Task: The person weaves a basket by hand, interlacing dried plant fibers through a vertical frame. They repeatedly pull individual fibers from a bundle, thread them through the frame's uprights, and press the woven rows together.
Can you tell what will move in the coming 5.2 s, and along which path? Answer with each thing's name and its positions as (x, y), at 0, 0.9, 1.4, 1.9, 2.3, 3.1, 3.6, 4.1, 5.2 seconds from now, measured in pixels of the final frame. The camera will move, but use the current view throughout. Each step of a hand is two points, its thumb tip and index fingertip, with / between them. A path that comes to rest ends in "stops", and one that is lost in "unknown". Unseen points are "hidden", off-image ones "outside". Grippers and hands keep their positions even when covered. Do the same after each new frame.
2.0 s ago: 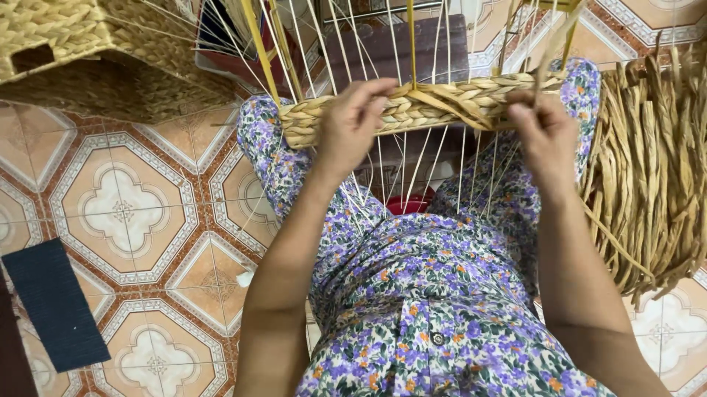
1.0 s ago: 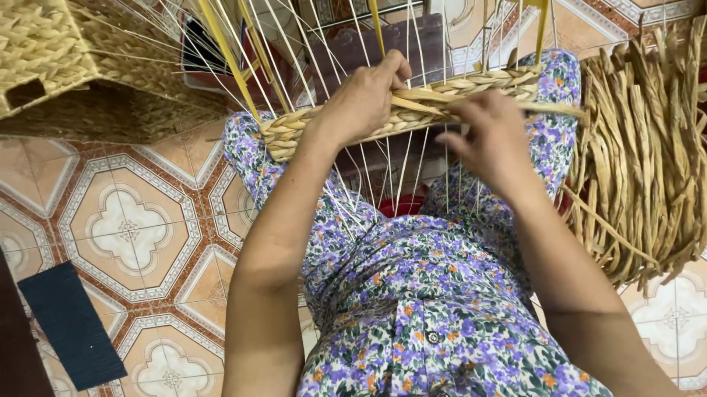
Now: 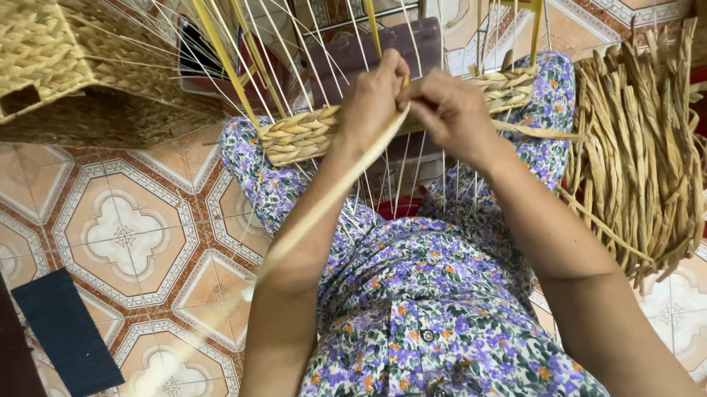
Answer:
dried plant fiber strand: (331, 198) (445, 88) hidden hidden hidden hidden hidden hidden hidden
dried plant fiber strand: hidden hidden hidden hidden hidden (626, 120) (643, 103) (498, 128) (596, 73)
left hand: (399, 72)/(399, 75) (410, 72)/(415, 70) (384, 78)/(386, 56) (339, 108)/(342, 95) (341, 115)/(343, 101) (337, 114)/(340, 103) (365, 115)/(370, 103) (468, 129)/(476, 107) (395, 96)/(390, 88)
right hand: (409, 99)/(409, 97) (457, 90)/(479, 80) (562, 124)/(557, 123) (597, 119)/(602, 116) (583, 118)/(580, 114) (610, 122)/(623, 119) (633, 102)/(624, 100) (499, 143)/(496, 121) (477, 88)/(481, 85)

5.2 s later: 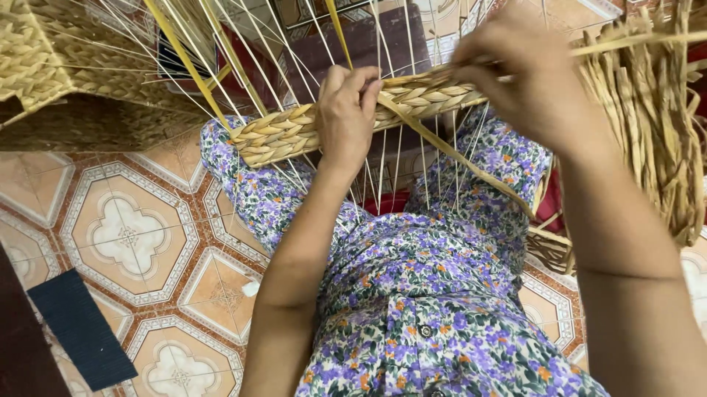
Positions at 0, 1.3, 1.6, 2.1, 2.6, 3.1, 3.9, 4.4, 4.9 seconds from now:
dried plant fiber strand: (458, 158) (497, 72) (530, 75) (470, 123) (460, 123) (520, 50) (490, 34) (484, 16) (476, 120)
dried plant fiber strand: (585, 50) (562, 55) (459, 32) (476, 60) (573, 53) (588, 53) (542, 21) (540, 61) (586, 56)
left hand: (380, 84)/(375, 75) (396, 76)/(395, 80) (381, 86)/(381, 82) (398, 72)/(397, 83) (345, 69)/(351, 63) (414, 72)/(411, 79) (399, 58)/(399, 60) (400, 61)/(400, 64) (422, 52)/(433, 58)
right hand: (461, 71)/(464, 68) (433, 60)/(436, 53) (402, 60)/(397, 37) (443, 55)/(433, 39) (458, 81)/(477, 65) (452, 65)/(454, 53) (486, 38)/(476, 48) (494, 46)/(484, 60) (466, 80)/(472, 55)

